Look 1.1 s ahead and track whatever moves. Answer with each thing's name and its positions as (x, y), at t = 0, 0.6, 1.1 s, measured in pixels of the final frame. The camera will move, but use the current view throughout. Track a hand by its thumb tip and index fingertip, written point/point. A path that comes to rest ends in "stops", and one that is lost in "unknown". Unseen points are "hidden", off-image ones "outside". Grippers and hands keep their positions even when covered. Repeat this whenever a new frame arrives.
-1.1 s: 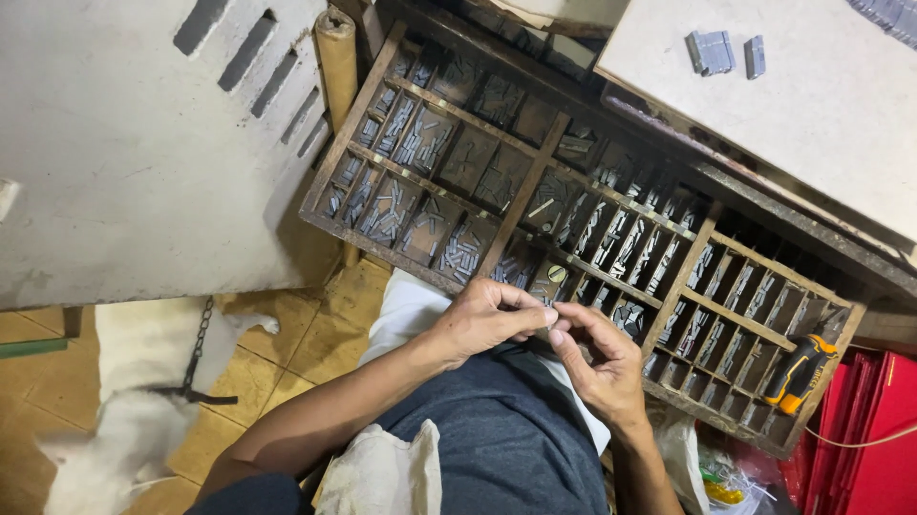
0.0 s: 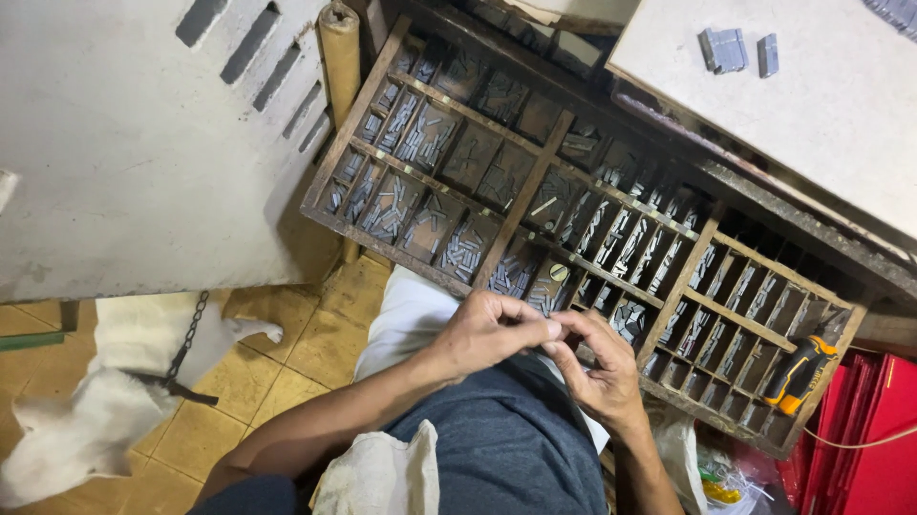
right hand: (548, 346)/(552, 317) (547, 342)/(556, 311) (555, 345)/(572, 311)

